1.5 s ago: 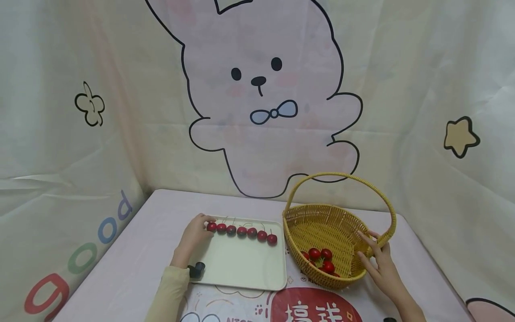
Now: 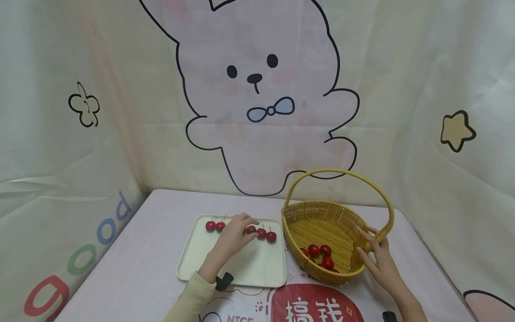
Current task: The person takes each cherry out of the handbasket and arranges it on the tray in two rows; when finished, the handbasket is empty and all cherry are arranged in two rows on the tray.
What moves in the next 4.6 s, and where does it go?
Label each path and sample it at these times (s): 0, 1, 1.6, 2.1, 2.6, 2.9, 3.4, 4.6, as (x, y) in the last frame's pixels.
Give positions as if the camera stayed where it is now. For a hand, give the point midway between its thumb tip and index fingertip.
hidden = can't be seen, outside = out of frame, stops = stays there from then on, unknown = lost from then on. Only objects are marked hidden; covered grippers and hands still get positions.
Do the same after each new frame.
red cherry: (325, 250) (325, 250) (326, 250) (326, 250) (326, 251) (327, 249) (328, 247) (313, 235)
left hand: (262, 231) (327, 246) (336, 248) (334, 252) (333, 254) (333, 252) (336, 250) (321, 239)

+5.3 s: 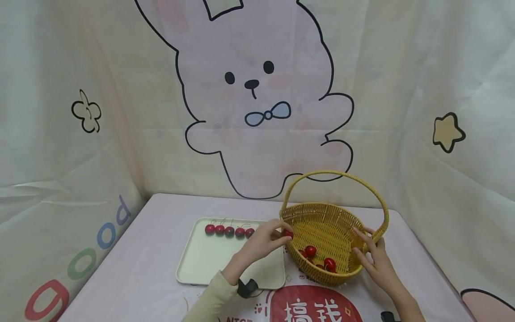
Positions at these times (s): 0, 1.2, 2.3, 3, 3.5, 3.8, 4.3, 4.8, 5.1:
red cherry: (287, 235) (269, 252) (268, 260) (268, 260) hidden hidden hidden (267, 261) (267, 261)
left hand: (296, 238) (276, 256) (275, 264) (276, 264) (286, 257) (299, 252) (320, 250) (333, 256) (339, 259)

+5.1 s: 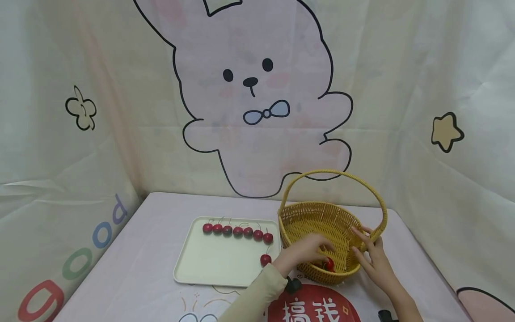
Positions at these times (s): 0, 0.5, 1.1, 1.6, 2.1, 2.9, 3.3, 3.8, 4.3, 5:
red cherry: (329, 264) (330, 264) (331, 264) (332, 254) (328, 243) (303, 235) (292, 233) (274, 233) (266, 239) (256, 246)
left hand: (337, 258) (341, 263) (339, 265) (342, 258) (337, 247) (313, 237) (302, 235) (283, 236) (272, 239) (264, 249)

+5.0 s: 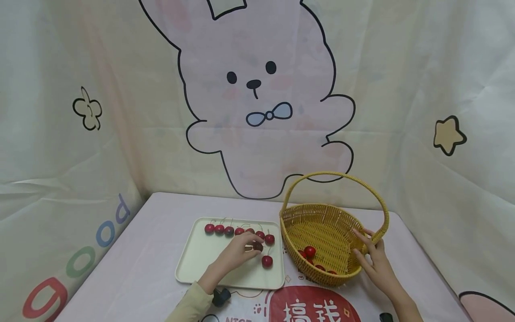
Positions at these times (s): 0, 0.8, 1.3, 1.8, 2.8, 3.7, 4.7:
red cherry: (257, 247) (256, 255) (256, 258) (256, 259) hidden (255, 259) (255, 259)
left hand: (265, 249) (263, 258) (262, 262) (261, 261) (298, 250) (337, 259) (340, 275)

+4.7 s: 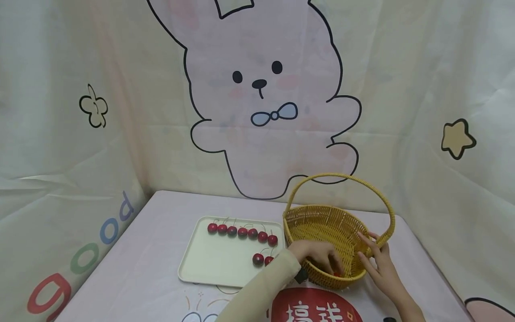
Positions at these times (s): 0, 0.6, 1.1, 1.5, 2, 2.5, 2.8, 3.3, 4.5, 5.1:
red cherry: (337, 273) (340, 269) (339, 258) (334, 252) (321, 245) (305, 243) (295, 243) (275, 243) (248, 254) (248, 255)
left hand: (344, 277) (346, 273) (347, 263) (343, 257) (330, 250) (313, 246) (303, 246) (283, 247) (254, 258) (254, 261)

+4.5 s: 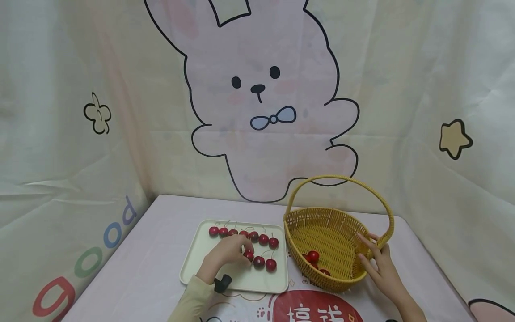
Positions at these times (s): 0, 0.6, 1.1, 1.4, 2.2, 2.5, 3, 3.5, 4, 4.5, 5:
left hand: (254, 260) (255, 263) (255, 262) (255, 261) (255, 262) (255, 261) (262, 255) (291, 250) (321, 253) (334, 264) (333, 272)

